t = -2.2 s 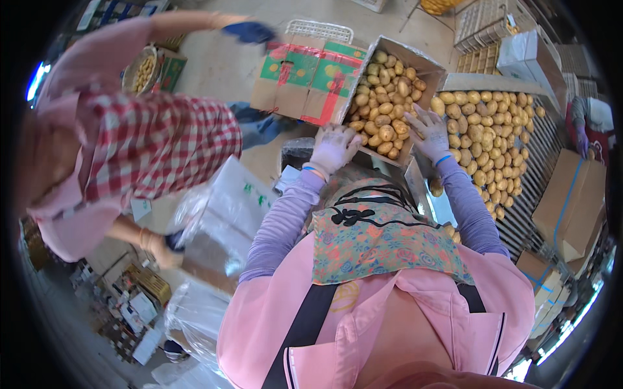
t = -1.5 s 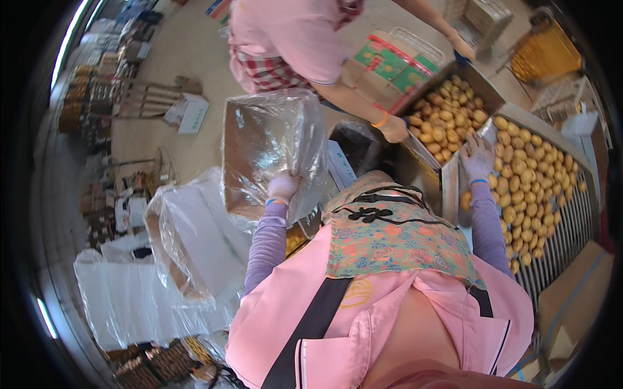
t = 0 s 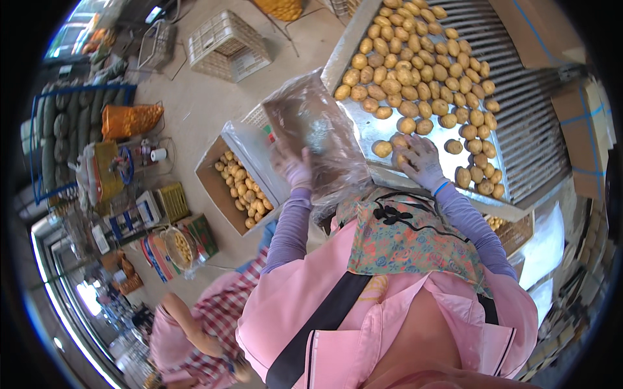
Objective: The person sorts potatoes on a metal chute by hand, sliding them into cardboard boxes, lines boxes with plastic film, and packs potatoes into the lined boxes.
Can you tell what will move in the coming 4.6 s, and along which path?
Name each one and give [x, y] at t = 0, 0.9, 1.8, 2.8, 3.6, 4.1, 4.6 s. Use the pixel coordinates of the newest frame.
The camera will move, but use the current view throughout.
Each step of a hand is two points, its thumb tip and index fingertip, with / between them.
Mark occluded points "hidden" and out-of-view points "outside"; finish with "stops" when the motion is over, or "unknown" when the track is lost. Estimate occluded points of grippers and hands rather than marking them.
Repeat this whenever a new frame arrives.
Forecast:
white cardboard box with brown interior: [313, 138] [312, 132] [306, 127] stops
clear plastic film liner: [319, 141] [306, 126] [330, 181] stops
pile of yellow potatoes: [421, 83] [417, 80] [404, 85] [403, 101] [412, 91] stops
left hand: [306, 147]/[279, 142] [338, 131]/[320, 116] [347, 118]/[325, 110] [362, 110]/[343, 95] [388, 116]/[391, 92] [389, 109]/[386, 83] [387, 128]/[387, 100]
right hand: [404, 162]/[399, 146] [453, 143]/[464, 131] [434, 72]/[426, 61] [423, 87]/[420, 62] [402, 160]/[394, 142] [387, 162]/[379, 150] [402, 164]/[394, 145]

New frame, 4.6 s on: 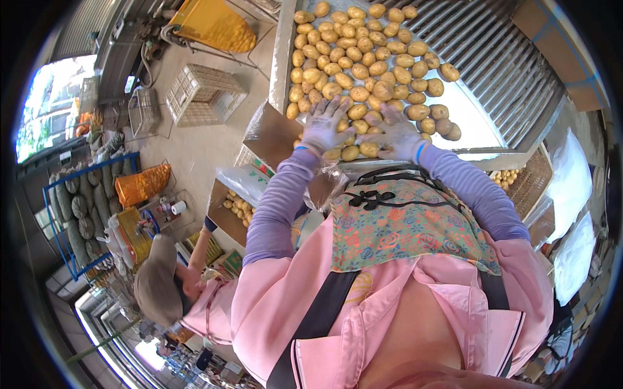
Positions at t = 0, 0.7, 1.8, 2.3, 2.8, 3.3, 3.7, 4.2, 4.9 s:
white cardboard box with brown interior: [276, 141] [276, 141] [276, 141] [299, 153] [285, 162] [290, 156] [283, 161] [284, 161] [293, 153]
clear plastic film liner: [326, 185] [326, 185] [326, 185] [343, 172] [319, 185] [327, 181] [322, 182] [327, 180] [322, 175]
pile of yellow potatoes: [365, 76] [363, 79] [348, 82] [341, 80] [305, 94] stops
left hand: [351, 121]/[343, 94] [340, 113]/[329, 92] [359, 161]/[351, 143] [341, 190]/[342, 192] [289, 200]/[295, 193] [323, 188]/[326, 187] [308, 184]/[308, 182] [320, 173]/[321, 173] [321, 194]/[337, 190]
right hand: [379, 150]/[364, 134] [410, 128]/[408, 98] [410, 144]/[394, 128] [394, 136]/[378, 121] [348, 188]/[343, 178] [338, 180]/[339, 170] [299, 180]/[314, 173] [302, 178]/[309, 178] [341, 184]/[344, 175]

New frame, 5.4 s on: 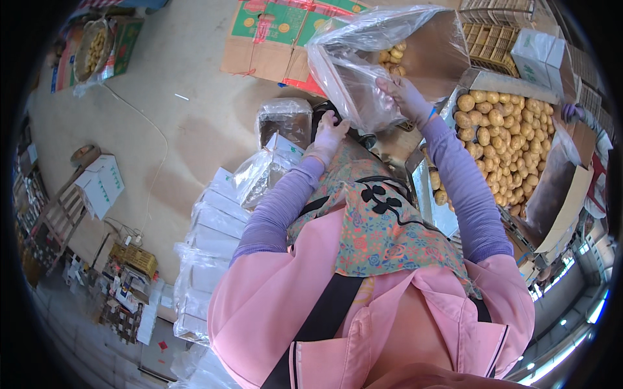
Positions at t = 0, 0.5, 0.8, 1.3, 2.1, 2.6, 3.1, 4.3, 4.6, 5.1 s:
white cardboard box with brown interior: [394, 63] [378, 60] [383, 58] [381, 56] [392, 58] [398, 64] [393, 64] [393, 68] [401, 66] [413, 69]
clear plastic film liner: [355, 73] [333, 74] [335, 68] [336, 71] [349, 70] [361, 79] [353, 70] [416, 21] [429, 26] [441, 36]
left hand: [347, 120]/[334, 111] [326, 106]/[326, 101] [334, 98]/[334, 98] [332, 97]/[331, 96] [345, 101]/[343, 100] [340, 100]/[344, 107] [332, 108]/[333, 114] [426, 33]/[436, 25] [418, 31]/[424, 32] [419, 42]/[429, 29]
right hand: [374, 82]/[369, 86] [342, 113]/[352, 91] [346, 93]/[346, 91] [357, 83]/[352, 78] [371, 79]/[359, 78] [382, 61]/[387, 51] [351, 106]/[348, 93] [428, 26]/[428, 26] [432, 29]/[429, 27] [449, 40]/[451, 42]

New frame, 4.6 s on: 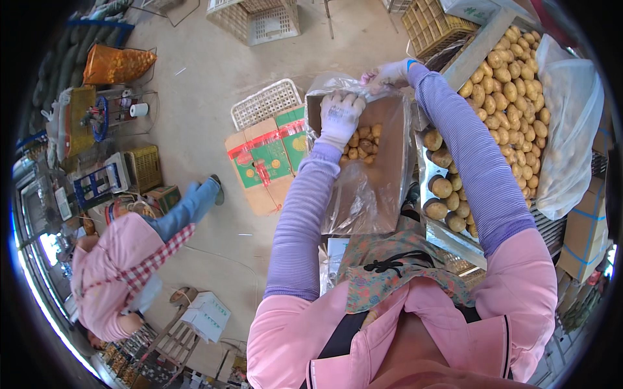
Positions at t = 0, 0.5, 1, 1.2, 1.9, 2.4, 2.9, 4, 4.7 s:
white cardboard box with brown interior: [360, 159] [372, 151] [366, 145] [365, 149] [357, 147] [362, 148] [370, 148] [396, 162] [396, 162]
clear plastic film liner: [358, 92] [375, 89] [386, 99] [374, 106] [369, 107] [371, 108] [387, 95] [386, 100] [386, 100]
pile of yellow potatoes: [501, 117] [501, 117] [501, 117] [501, 117] [501, 117] [501, 117] [498, 139] [487, 136] [493, 145]
left hand: [357, 103]/[362, 100] [363, 116]/[360, 97] [375, 121]/[377, 120] [347, 126]/[350, 122] [314, 152]/[300, 150] [323, 173]/[315, 165] [341, 174]/[335, 165] [454, 136]/[459, 109] [475, 127]/[475, 95]
right hand: [369, 83]/[367, 82] [392, 73]/[397, 71] [405, 91]/[410, 94] [407, 95]/[412, 96] [413, 83]/[402, 79] [392, 64]/[387, 59] [473, 188]/[476, 168] [436, 206]/[434, 180] [491, 87]/[489, 74]

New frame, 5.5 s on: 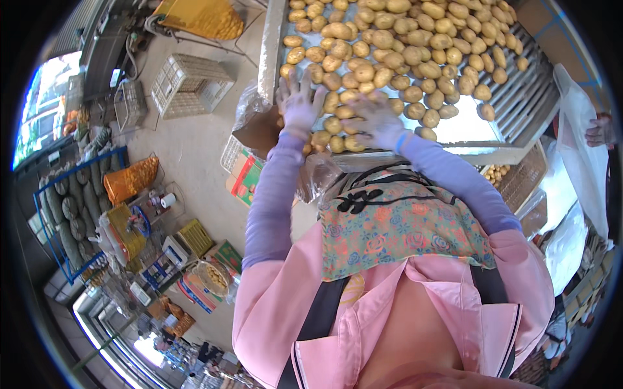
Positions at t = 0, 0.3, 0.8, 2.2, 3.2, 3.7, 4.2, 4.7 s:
pile of yellow potatoes: [394, 58] [396, 51] [387, 53] [382, 48] [385, 51] [386, 55] [377, 46] [369, 46]
left hand: [325, 91]/[307, 71] [362, 114]/[356, 87] [359, 92]/[347, 68] [338, 88]/[313, 61] [355, 117]/[349, 90] [385, 119]/[385, 94] [332, 94]/[316, 74] [366, 56]/[345, 37]
right hand: [359, 135]/[346, 121] [366, 158]/[352, 149] [344, 154]/[331, 143] [417, 102]/[410, 88] [415, 119]/[408, 106] [415, 117]/[416, 87] [351, 139]/[339, 115] [427, 57]/[433, 33]

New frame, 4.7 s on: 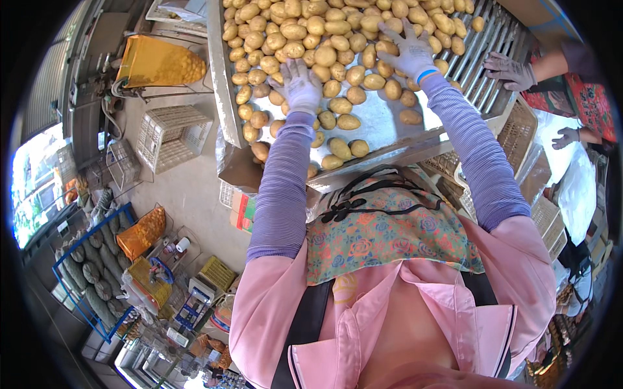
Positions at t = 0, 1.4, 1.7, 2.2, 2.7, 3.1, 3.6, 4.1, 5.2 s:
pile of yellow potatoes: [326, 53] [335, 65] [336, 65] [340, 63] [342, 69] [343, 55] [348, 58] [340, 59] [341, 44]
left hand: [321, 68]/[298, 54] [359, 129]/[349, 98] [299, 136]/[276, 116] [312, 103]/[289, 79] [323, 149]/[310, 124] [313, 99]/[292, 83] [283, 144]/[271, 126] [303, 129]/[295, 109] [279, 98]/[256, 90]
right hand: [383, 51]/[383, 25] [384, 94]/[377, 65] [346, 139]/[336, 113] [394, 83]/[395, 61] [379, 133]/[366, 108] [330, 162]/[314, 154] [332, 156]/[309, 143] [378, 102]/[369, 85] [334, 172]/[318, 166]

